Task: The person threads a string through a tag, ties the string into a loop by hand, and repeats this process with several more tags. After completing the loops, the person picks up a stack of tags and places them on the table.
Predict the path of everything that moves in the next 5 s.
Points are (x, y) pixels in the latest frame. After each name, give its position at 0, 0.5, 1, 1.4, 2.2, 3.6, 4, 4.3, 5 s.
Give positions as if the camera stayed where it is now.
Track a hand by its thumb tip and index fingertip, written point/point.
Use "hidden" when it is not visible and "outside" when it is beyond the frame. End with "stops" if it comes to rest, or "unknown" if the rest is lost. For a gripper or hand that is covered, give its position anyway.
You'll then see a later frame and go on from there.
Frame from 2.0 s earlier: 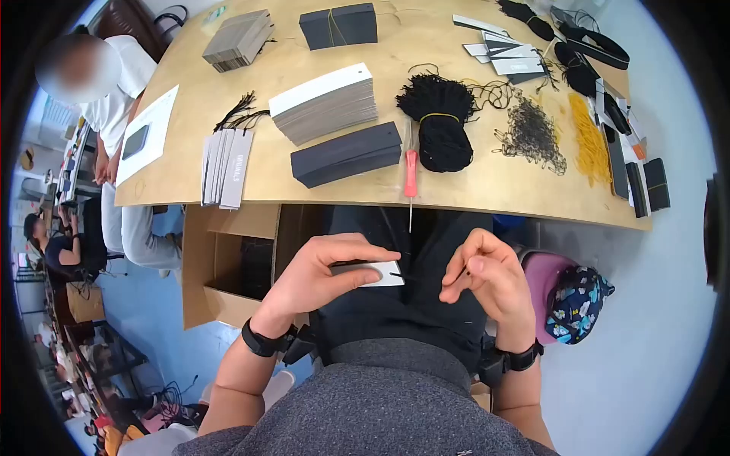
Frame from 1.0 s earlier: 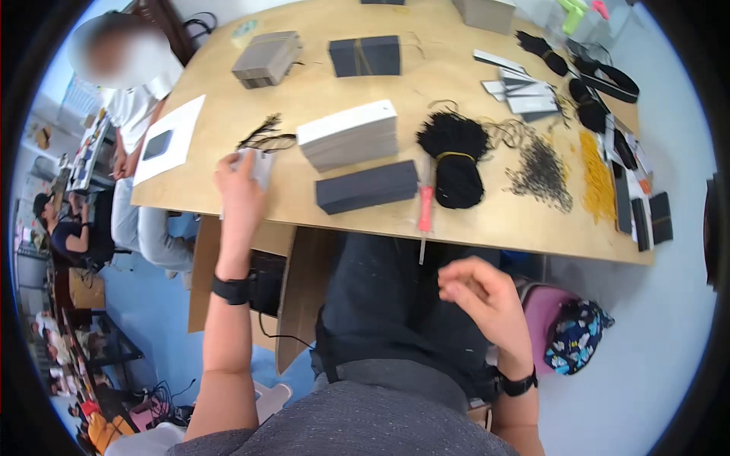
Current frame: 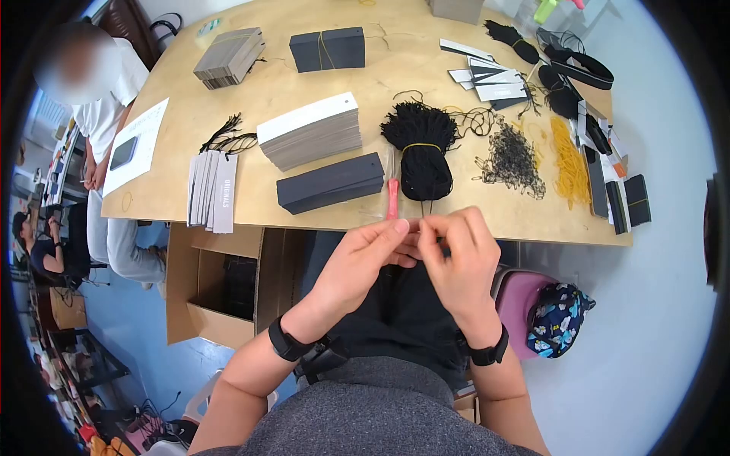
black string: (427, 212) (407, 238) (417, 251) (388, 266) (391, 265) hidden (386, 262) (384, 265) (378, 266)
left hand: (400, 221)/(423, 227) (403, 224)/(416, 229) (391, 247)/(407, 249) (379, 232)/(403, 234) (374, 233)/(411, 239) unknown
right hand: (426, 230)/(432, 226) (375, 325)/(380, 317) (437, 248)/(431, 242) (408, 280)/(414, 271) (405, 260)/(408, 250) unknown

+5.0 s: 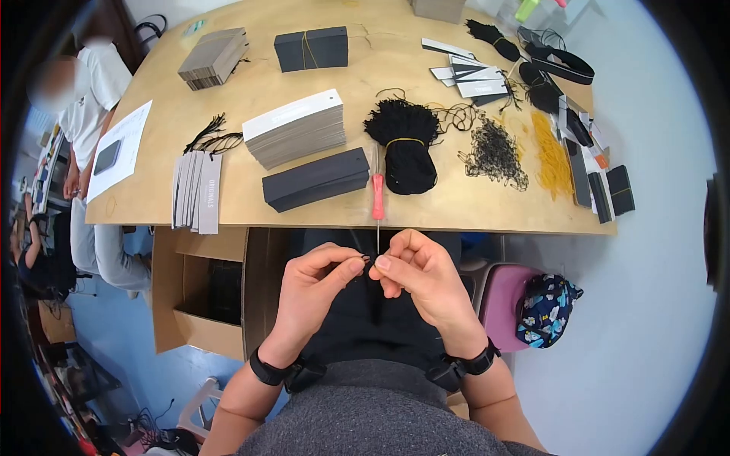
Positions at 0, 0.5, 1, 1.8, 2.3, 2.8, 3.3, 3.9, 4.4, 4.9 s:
black string: (367, 260) (369, 259) (362, 256) (377, 267) (376, 260) (381, 266) (374, 273) (368, 254) (362, 263) (367, 265)
right hand: (384, 255)/(388, 254) (372, 265)/(380, 255) (371, 266)/(375, 257) (378, 275)/(386, 271) (393, 261)/(399, 259) (389, 274)/(393, 268) (386, 275)/(379, 259) (387, 263)/(383, 247) (381, 267)/(376, 253) (376, 271)/(377, 260)

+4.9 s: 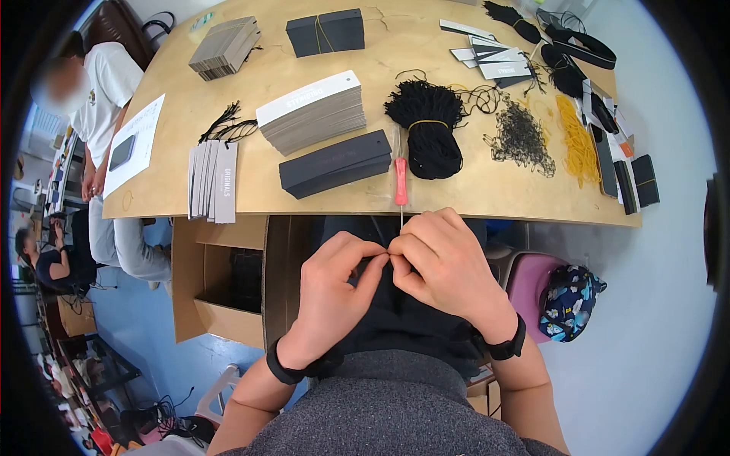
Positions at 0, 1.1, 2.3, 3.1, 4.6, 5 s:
light grey paper tag: (307, 95) (307, 95) (307, 95) (325, 86) (386, 243) (390, 241)
black string: (389, 254) (386, 247) (416, 252) (418, 266) (412, 263) (405, 250)
left hand: (382, 258)/(382, 253) (381, 255)/(382, 247) (366, 259)/(369, 252) (326, 93)/(319, 71) (387, 258)/(388, 225) (392, 246)/(393, 227)
right hand: (399, 260)/(400, 249) (396, 256)/(405, 249) (457, 258)/(464, 249) (426, 274)/(423, 271) (419, 268)/(417, 268) (410, 253)/(408, 258)

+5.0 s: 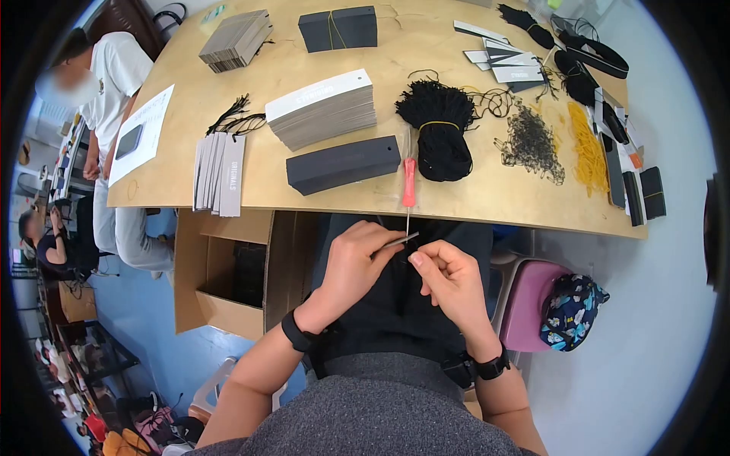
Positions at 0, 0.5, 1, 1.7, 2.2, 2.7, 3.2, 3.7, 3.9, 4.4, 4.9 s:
light grey paper tag: (396, 242) (396, 245) (377, 269) (378, 276) (378, 274) (375, 266) (373, 263) (361, 271) (358, 266) (374, 267) (378, 284)
black string: (411, 252) (411, 251) (402, 269) (403, 274) (404, 282) (388, 275) (383, 271) (374, 268) (379, 269) (382, 278) (428, 278)
left hand: (397, 247)/(399, 227) (394, 250)/(400, 236) (375, 278)/(389, 264) (374, 282)/(392, 269) (376, 283)/(389, 271) (376, 274)/(388, 260) (374, 270)/(385, 255) (364, 273)/(374, 257) (361, 271)/(371, 255) (373, 276)/(384, 263) (371, 286)/(395, 265)
right hand: (416, 255)/(413, 260) (416, 258)/(412, 264) (416, 270)/(410, 258) (409, 272)/(409, 254) (426, 266)/(419, 290) (389, 294)/(390, 275) (385, 289)/(389, 278) (390, 277)/(391, 258) (403, 274)/(393, 287) (385, 289)/(385, 279) (466, 249)/(453, 261)

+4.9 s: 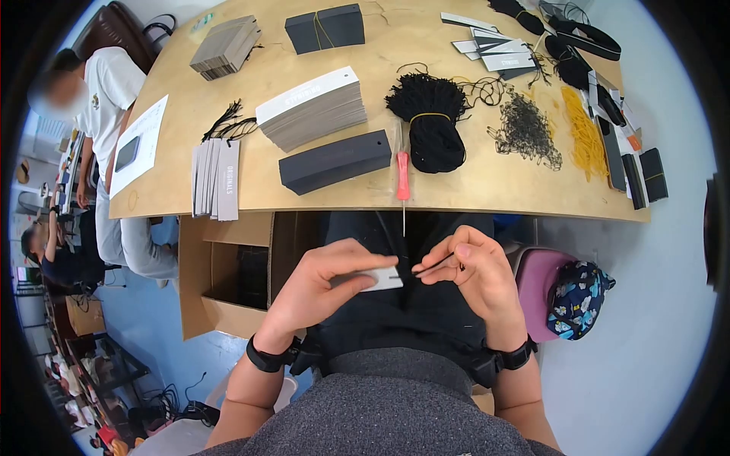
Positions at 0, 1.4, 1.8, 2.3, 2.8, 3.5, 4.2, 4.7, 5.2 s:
light grey paper tag: (375, 279) (225, 168) (226, 187) stops
black string: (424, 270) (238, 134) stops
black string: hidden hidden (446, 156) (423, 209) (412, 226) (398, 249) (413, 266) (411, 256) (412, 247)
left hand: (368, 282)/(391, 259) (216, 182)/(216, 145) (310, 235)/(324, 221) (408, 197)/(433, 206) (403, 224)/(416, 226) (370, 230)/(386, 223) (406, 266)/(416, 262) (400, 255)/(404, 254) (404, 243)/(409, 241)
right hand: (462, 240)/(450, 252) (440, 242)/(437, 232) (454, 163)/(458, 153) (416, 262)/(421, 261) (413, 275)/(419, 261) (419, 278)/(420, 265) (411, 275)/(426, 265) (502, 143)/(505, 140) (500, 143)/(503, 141)

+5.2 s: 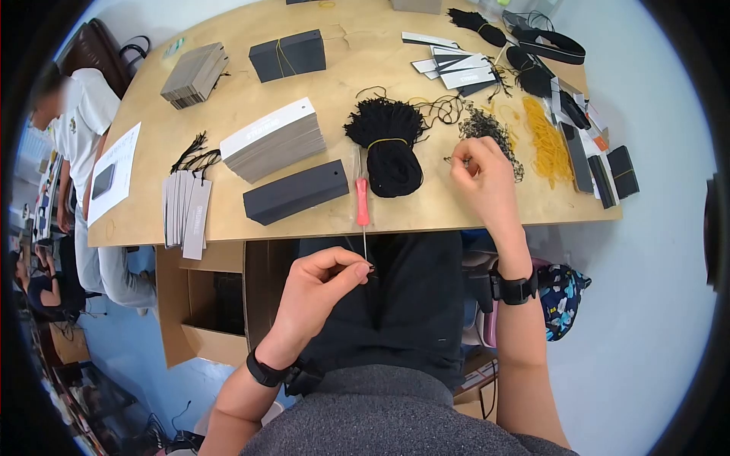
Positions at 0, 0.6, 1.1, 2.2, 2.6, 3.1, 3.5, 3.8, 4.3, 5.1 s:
black string: (373, 271) (373, 259) (368, 262) (365, 269) (362, 261) (358, 273) (363, 279) (356, 278) (369, 273) (369, 268)
left hand: (365, 268)/(370, 265) (362, 259)/(369, 254) (355, 262)/(365, 257) (352, 266)/(364, 264) (337, 271)/(347, 268) (332, 279)/(334, 264) (343, 291)/(346, 284) (334, 283)/(338, 275) (343, 277)/(354, 280) (358, 271)/(367, 264)
right hand: (457, 162)/(460, 159) (397, 250)/(405, 245) (380, 257)/(387, 255) (375, 272)/(377, 262) (383, 258)/(387, 254) (381, 273)/(386, 269) (382, 273)/(387, 269) (381, 279)/(387, 274) (388, 274)/(395, 271) (379, 277)/(387, 277)

